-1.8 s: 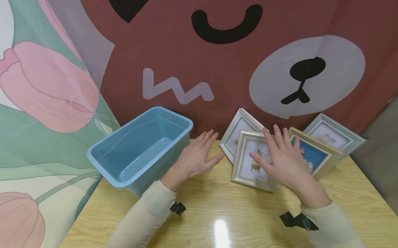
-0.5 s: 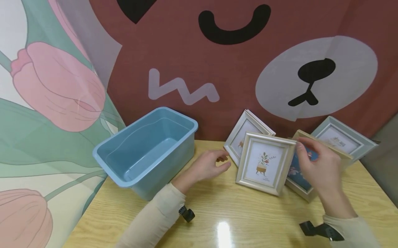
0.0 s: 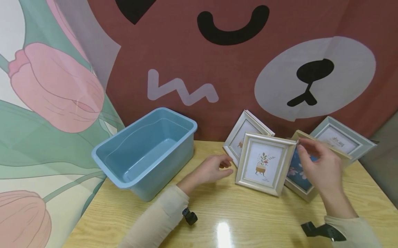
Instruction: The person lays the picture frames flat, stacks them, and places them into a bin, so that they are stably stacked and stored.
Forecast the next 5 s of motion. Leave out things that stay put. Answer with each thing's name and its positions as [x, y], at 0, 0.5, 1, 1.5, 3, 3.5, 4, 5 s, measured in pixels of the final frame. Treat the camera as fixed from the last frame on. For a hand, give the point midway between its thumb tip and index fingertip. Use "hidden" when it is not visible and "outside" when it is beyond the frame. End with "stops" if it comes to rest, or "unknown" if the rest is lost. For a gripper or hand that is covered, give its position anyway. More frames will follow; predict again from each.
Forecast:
champagne-gold picture frame with deer print: [264, 164] [264, 164] [264, 164] [264, 164] [265, 167] [266, 169] [265, 172] [261, 174]
left hand: [234, 166] [238, 171] [240, 178] [240, 181] [240, 184] [240, 187] [238, 189] [234, 191]

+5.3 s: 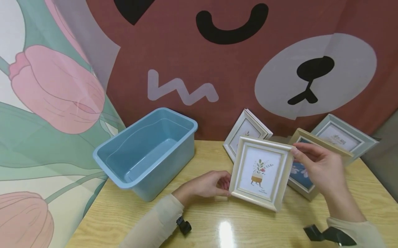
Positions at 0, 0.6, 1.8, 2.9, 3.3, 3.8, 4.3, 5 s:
champagne-gold picture frame with deer print: [260, 173] [255, 168] [246, 160] [241, 162] stops
left hand: [233, 191] [228, 186] [221, 170] [221, 169] [220, 170] [218, 171] [216, 176] [214, 179]
right hand: [296, 147] [290, 144] [280, 141] [275, 141] stops

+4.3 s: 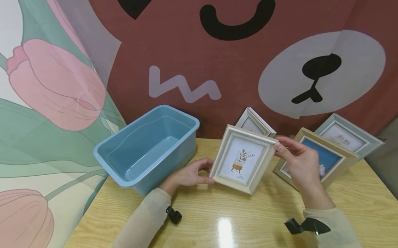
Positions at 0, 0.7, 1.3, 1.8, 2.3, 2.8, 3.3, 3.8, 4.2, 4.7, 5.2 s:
champagne-gold picture frame with deer print: [242, 159] [242, 160] [241, 159] [241, 160] [240, 161] [239, 162] [241, 163] [240, 164] [240, 165] stops
left hand: [217, 174] [216, 178] [213, 175] [212, 173] [210, 170] [209, 169] [207, 167] [207, 166] [205, 164] [204, 162] [202, 158]
right hand: [278, 141] [277, 141] [278, 143] [278, 145] [279, 147] [279, 151] [280, 156] [281, 160] [281, 165] [283, 171] [281, 176]

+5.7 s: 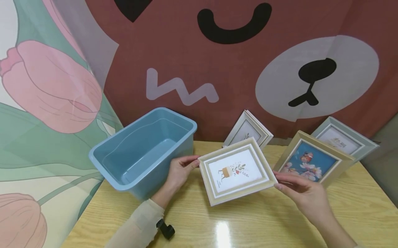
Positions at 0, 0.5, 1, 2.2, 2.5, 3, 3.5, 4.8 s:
champagne-gold picture frame with deer print: [236, 171] [237, 174] [237, 176] [238, 184] [238, 186] [237, 190] [236, 192] [234, 194]
left hand: [201, 160] [203, 159] [204, 159] [207, 163] [208, 165] [210, 169] [210, 172] [210, 174]
right hand: [278, 182] [278, 188] [277, 193] [277, 204] [275, 206] [272, 211] [272, 213] [268, 215]

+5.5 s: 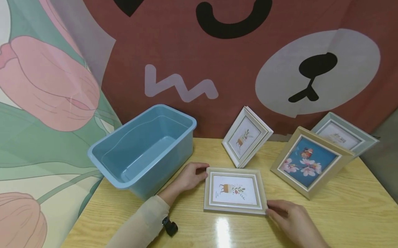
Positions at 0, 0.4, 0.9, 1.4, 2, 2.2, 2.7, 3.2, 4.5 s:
left hand: [210, 170] [209, 166] [211, 162] [213, 159] [217, 155] [219, 155] [221, 152] [223, 150] [224, 148]
right hand: [267, 208] [270, 196] [272, 176] [273, 161] [271, 146] [271, 143] [270, 134] [271, 129] [275, 125]

